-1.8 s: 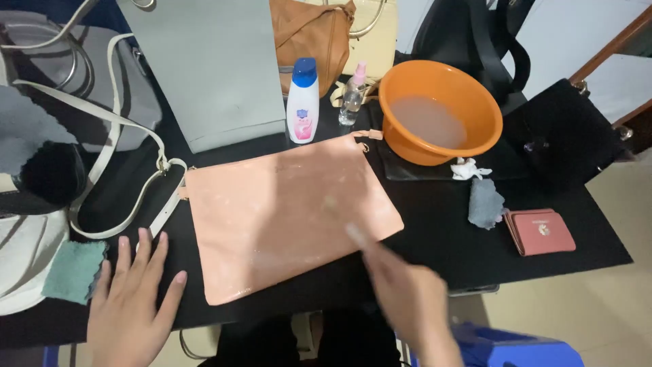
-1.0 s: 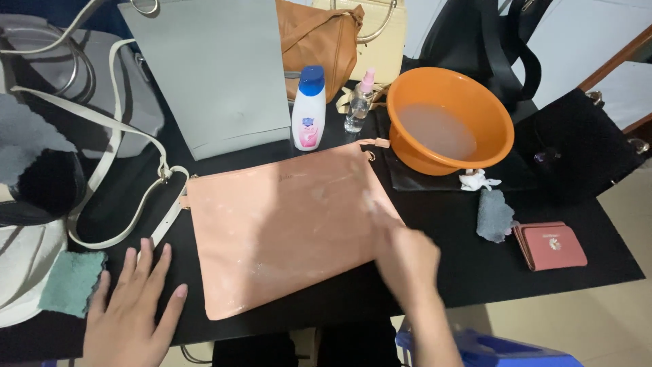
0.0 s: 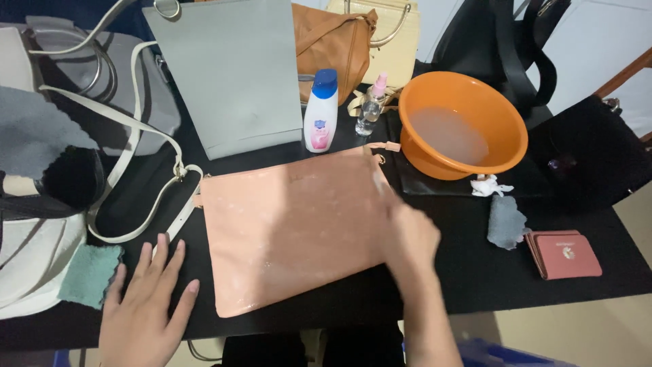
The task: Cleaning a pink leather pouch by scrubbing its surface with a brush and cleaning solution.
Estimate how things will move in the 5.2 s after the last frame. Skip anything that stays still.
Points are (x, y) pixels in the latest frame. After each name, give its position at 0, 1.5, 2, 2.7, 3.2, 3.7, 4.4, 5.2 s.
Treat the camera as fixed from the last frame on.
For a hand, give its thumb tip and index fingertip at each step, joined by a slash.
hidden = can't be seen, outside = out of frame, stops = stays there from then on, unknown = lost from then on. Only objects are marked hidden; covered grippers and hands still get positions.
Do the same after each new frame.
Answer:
white-handled toothbrush: (379, 187) (323, 262) (400, 242) (396, 293) (404, 299) (380, 288) (395, 248) (346, 236)
right hand: (390, 219)/(381, 184) (353, 292)/(326, 263) (406, 281)/(405, 250) (419, 326)/(414, 294) (432, 337)/(421, 303) (403, 330)/(394, 296) (411, 281)/(403, 253) (379, 265)/(384, 276)

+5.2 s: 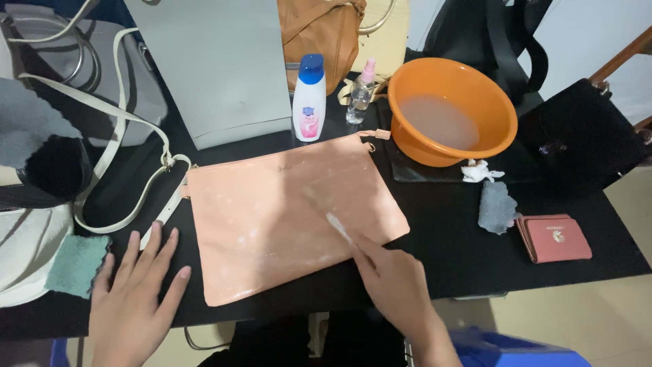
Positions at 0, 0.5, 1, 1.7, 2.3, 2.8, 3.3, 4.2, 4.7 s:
white-handled toothbrush: (335, 221) (371, 188) (310, 202) (287, 219) (295, 257) (278, 299) (280, 282) (384, 277) (274, 288)
right hand: (368, 249)/(374, 261) (383, 220)/(379, 205) (340, 219)/(329, 217) (318, 242)/(314, 234) (329, 285)/(317, 264) (320, 328)/(300, 289) (308, 319)/(298, 278) (403, 314)/(397, 279) (309, 320)/(297, 282)

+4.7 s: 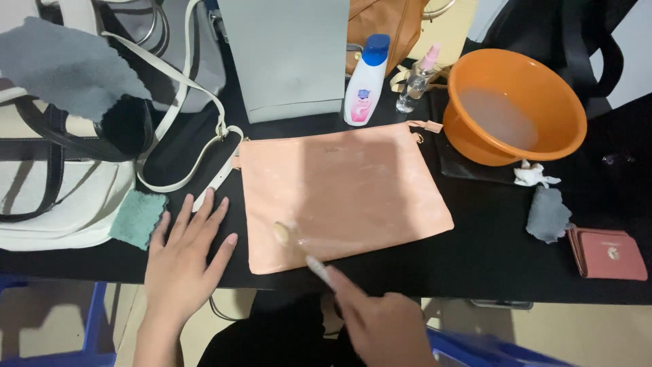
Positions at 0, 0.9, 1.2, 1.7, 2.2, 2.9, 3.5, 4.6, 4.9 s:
white-handled toothbrush: (317, 266) (295, 292) (298, 288) (320, 278) (292, 290) (350, 276) (357, 263) (351, 224) (284, 246)
right hand: (348, 302)/(339, 263) (324, 330)/(313, 296) (328, 321)/(322, 311) (345, 319)/(326, 271) (314, 323)/(295, 288) (365, 310)/(353, 276) (366, 293)/(355, 259) (357, 262)/(346, 224) (311, 271)/(295, 241)

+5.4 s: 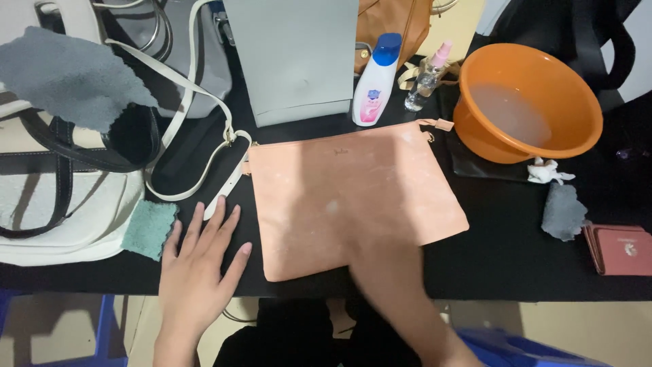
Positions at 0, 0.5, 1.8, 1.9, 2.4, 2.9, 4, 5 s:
white-handled toothbrush: (332, 208) (358, 185) (318, 176) (299, 181) (298, 189) (357, 175) (331, 204) (321, 261)
left hand: (246, 246)/(238, 210) (247, 248)/(237, 210) (247, 247)/(236, 208) (247, 247)/(236, 208) (246, 247)/(235, 208) (249, 248)/(238, 210) (279, 265)/(286, 233) (241, 245)/(226, 200)
right hand: (351, 233)/(345, 214) (360, 222)/(358, 210) (319, 218)/(323, 221) (306, 225)/(310, 211) (309, 220)/(288, 174) (220, 141)/(210, 78) (352, 237)/(341, 213) (354, 283)/(336, 257)

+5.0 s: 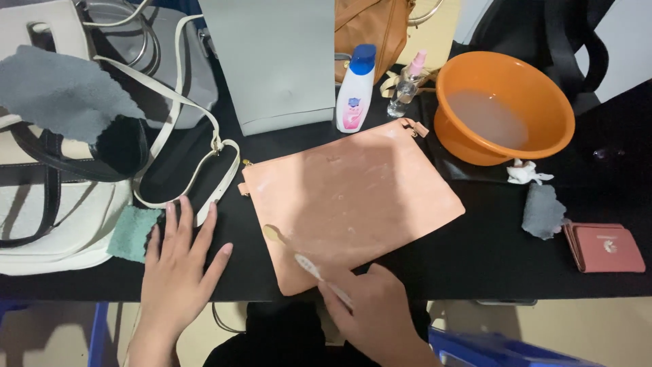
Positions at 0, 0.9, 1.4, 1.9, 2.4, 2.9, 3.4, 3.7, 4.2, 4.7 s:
white-handled toothbrush: (305, 263) (347, 258) (346, 268) (391, 254) (412, 255) (342, 297) (439, 253) (346, 296) (443, 264) (369, 284)
right hand: (337, 284)/(319, 259) (360, 279)/(366, 293) (364, 294)/(361, 293) (403, 283)/(399, 286) (427, 286)/(432, 271) (363, 323)/(366, 326) (451, 268)/(449, 286) (371, 322)/(372, 329) (457, 286)/(457, 291) (387, 311)/(389, 328)

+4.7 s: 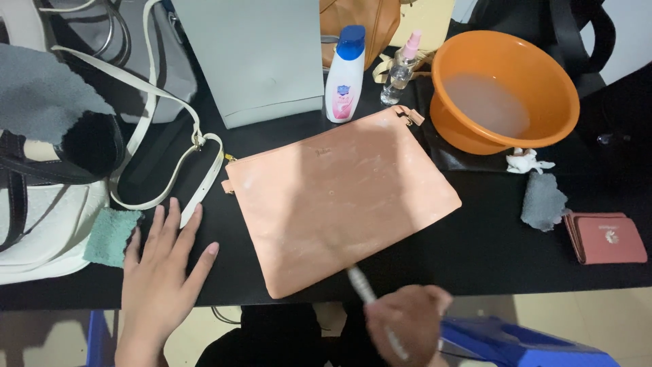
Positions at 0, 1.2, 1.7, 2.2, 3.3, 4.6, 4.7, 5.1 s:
white-handled toothbrush: (360, 280) (387, 216) (417, 187) (411, 166) (389, 149) (383, 154) (408, 142) (393, 161)
right hand: (379, 308)/(380, 326) (393, 237)/(392, 247) (421, 199)/(419, 204) (415, 179)/(414, 190) (396, 178)/(387, 167) (399, 167)/(386, 152) (408, 164)/(402, 155) (407, 177)/(393, 162)

